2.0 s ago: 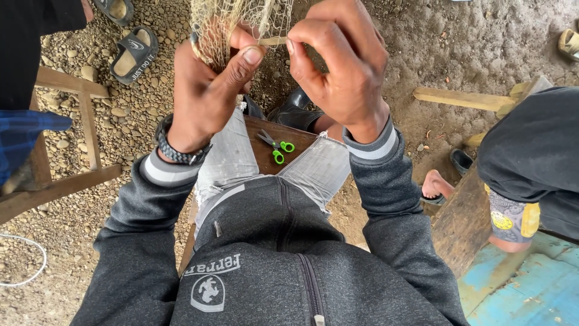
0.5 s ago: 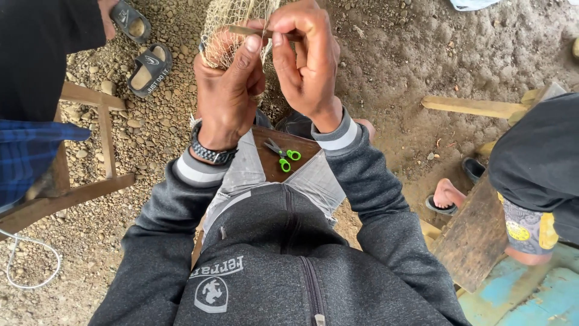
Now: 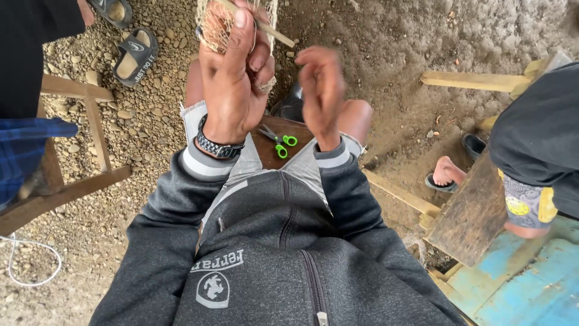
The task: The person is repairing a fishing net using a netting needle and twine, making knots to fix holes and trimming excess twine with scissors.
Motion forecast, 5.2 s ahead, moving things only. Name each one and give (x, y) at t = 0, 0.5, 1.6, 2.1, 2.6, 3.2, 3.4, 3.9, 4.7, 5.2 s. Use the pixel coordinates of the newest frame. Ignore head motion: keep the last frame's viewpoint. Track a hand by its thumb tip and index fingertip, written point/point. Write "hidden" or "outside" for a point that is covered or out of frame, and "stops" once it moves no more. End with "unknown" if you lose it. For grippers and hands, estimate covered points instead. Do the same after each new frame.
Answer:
beige fishing net: (226, 23) (221, 25) (247, 30) (288, 20) (253, 15) (225, 28) (222, 33) (265, 31) (287, 41) (279, 42)
flat wooden mesh gauge stick: (259, 24) (259, 19) (281, 52) (318, 42) (274, 27) (260, 32) (262, 42) (300, 56) (318, 77) (310, 79)
wooden netting needle with white twine: hidden hidden (260, 238) (190, 209) (259, 140) (327, 72) (323, 94) (426, 153) (356, 67) (345, 63)
left hand: (247, 19)/(258, 10) (243, 19)/(253, 13) (272, 51)/(279, 45) (312, 51)/(324, 30) (256, 30)/(291, 22) (251, 28)/(264, 26) (248, 32)/(266, 38) (286, 54)/(313, 21) (308, 74)/(319, 88) (305, 75)/(310, 78)
right hand: (305, 65)/(299, 59) (269, 110)/(274, 89) (257, 216)/(248, 215) (207, 190)/(190, 177) outside (327, 63)/(327, 63) (319, 86)/(314, 82) (418, 165)/(416, 133) (339, 50)/(376, 57) (328, 48)/(345, 49)

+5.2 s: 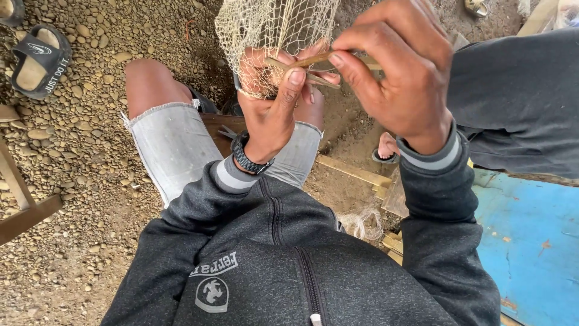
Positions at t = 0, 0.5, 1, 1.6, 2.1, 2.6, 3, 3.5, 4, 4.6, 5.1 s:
beige fishing net: (270, 38) (259, 33) (251, 40) (258, 48) (242, 46) (239, 45) (237, 43) (226, 38) (239, 45) (241, 56) (244, 46)
flat wooden mesh gauge stick: (304, 73) (291, 64) (283, 67) (292, 85) (280, 77) (273, 77) (272, 78) (239, 51) (272, 78) (270, 92) (278, 76)
wooden netting needle with white twine: (344, 56) (226, 123) (207, 211) (226, 205) (246, 197) (303, 41) (297, 38) (289, 35) (233, 194) (232, 194) (233, 187)
left hand: (300, 70)/(302, 72) (285, 64)/(286, 52) (268, 61)/(271, 64) (274, 84)/(277, 79) (264, 75)/(266, 72) (256, 68)/(260, 67) (254, 70)/(260, 70) (260, 81)/(259, 65) (247, 71)/(266, 78) (254, 87)/(271, 95) (272, 76)/(264, 68)
right hand: (330, 43)/(341, 42) (173, 174)/(187, 175) (206, 207)/(201, 208) (203, 213)/(202, 215) (220, 209)/(221, 207) (323, 12)/(315, 34) unknown

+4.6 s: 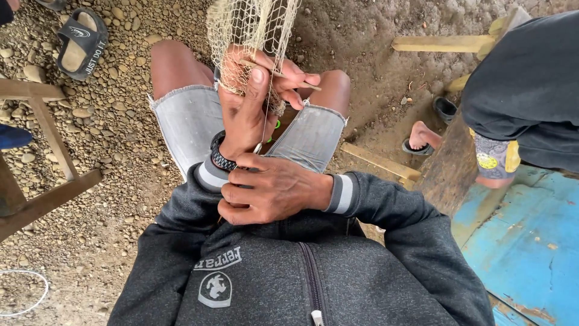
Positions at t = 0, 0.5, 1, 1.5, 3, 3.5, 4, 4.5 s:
beige fishing net: (249, 36) (251, 24) (245, 27) (232, 21) (234, 26) (235, 33) (212, 20) (186, 20)
flat wooden mesh gauge stick: (280, 75) (288, 57) (284, 60) (278, 55) (270, 60) (265, 64) (254, 52) (228, 49)
wooden netting needle with white twine: (240, 181) (239, 174) (237, 175) (233, 176) (237, 193) (243, 192) (156, 262) (149, 191)
left hand: (261, 70)/(282, 79) (280, 57)/(273, 49) (271, 60)/(271, 52) (248, 45)/(283, 49) (242, 51)/(264, 53) (246, 65)/(261, 61) (245, 55)/(255, 51) (203, 61)/(241, 39)
right hand: (222, 198)/(225, 202) (218, 191)/(222, 194) (213, 197)/(216, 198) (210, 195)/(210, 200) (226, 203)/(217, 205) (244, 191)/(230, 196) (140, 275)/(131, 263) (97, 270)/(109, 247)

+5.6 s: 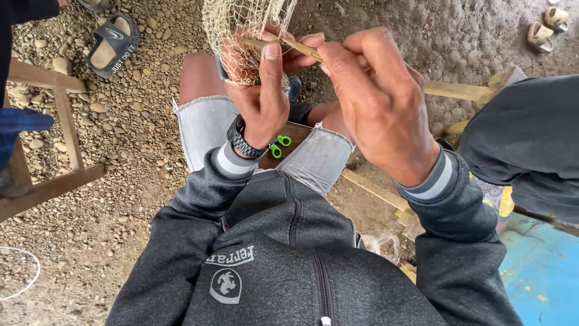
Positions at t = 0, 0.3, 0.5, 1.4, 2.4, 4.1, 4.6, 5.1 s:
beige fishing net: (241, 31) (240, 32) (239, 32) (246, 27) (258, 12) outside (268, 8) (235, 4)
flat wooden mesh gauge stick: (262, 43) (264, 44) (262, 43) (272, 38) (280, 27) (279, 10) (301, 24) (265, 6)
wooden netting needle with white twine: (317, 55) (315, 57) (314, 57) (307, 66) (304, 43) hidden (299, 19) (279, 43)
left hand: (280, 52)/(294, 38) (280, 57)/(282, 30) (286, 64)/(275, 35) (281, 48)/(286, 30) (293, 32)/(307, 13) (275, 25)/outside (294, 19)/(300, 18) (263, 14)/(276, 3)
right hand: (326, 57)/(317, 38) (327, 56)/(319, 47) (326, 56)/(316, 45) (315, 66)/(303, 54) (314, 50)/(313, 33) unknown

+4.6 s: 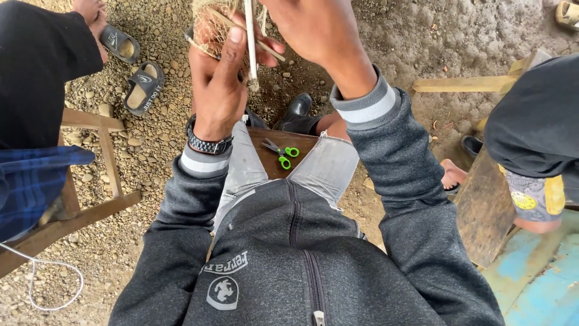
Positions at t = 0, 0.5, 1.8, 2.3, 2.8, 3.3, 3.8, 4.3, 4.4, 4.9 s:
beige fishing net: (215, 25) (191, 28) (227, 45) (237, 56) (255, 47) (235, 47) (238, 52) (201, 46) stops
flat wooden mesh gauge stick: (246, 34) (216, 25) (253, 63) (261, 78) (281, 54) (260, 52) (274, 71) (234, 48) stops
wooden netting needle with white twine: (250, 32) (243, 55) (216, 200) (226, 207) (385, 115) (368, 119) (220, 229) (262, 99) stops
left hand: (235, 30)/(248, 30) (213, 31)/(227, 22) (244, 63)/(262, 67) (257, 77)/(268, 75) (282, 56)/(284, 62) (261, 58)/(257, 54) (271, 70)/(274, 79) (225, 51)/(250, 48) stops
right hand: outside/(273, 6) (264, 97)/(277, 103) (233, 183)/(225, 188) (236, 202)/(234, 196) (388, 120)/(383, 117) (359, 116)/(368, 117) (234, 224)/(226, 195) (257, 108)/(260, 107) (256, 97)/(262, 99) (255, 99)/(260, 103)

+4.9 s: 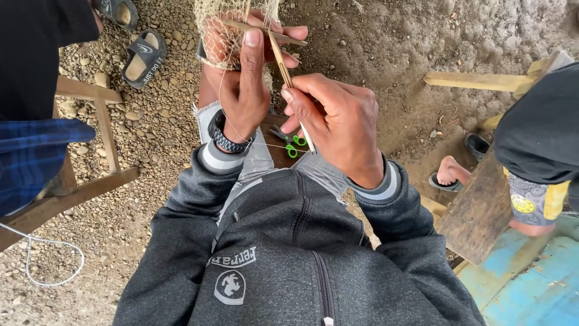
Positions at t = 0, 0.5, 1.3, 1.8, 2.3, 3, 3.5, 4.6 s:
beige fishing net: (226, 27) (239, 8) (247, 5) outside (251, 2) (252, 5) (255, 4) (259, 13)
flat wooden mesh gauge stick: (266, 33) (280, 5) outside outside (284, 4) (280, 9) (292, 10) (291, 23)
wooden netting needle with white twine: (290, 89) (299, 65) (300, 15) hidden hidden hidden hidden hidden
left hand: (255, 34)/(279, 28) (268, 2)/(299, 15) (289, 10)/outside (277, 2)/(276, 2) (282, 6)/outside (280, 11)/(293, 10) (298, 17)/(288, 6) (292, 24)/(298, 18)
right hand: (284, 92)/(287, 96) (296, 65)/(294, 73) (301, 18)/(293, 23) outside outside (348, 47)/(324, 1) outside (311, 25)/(318, 31)

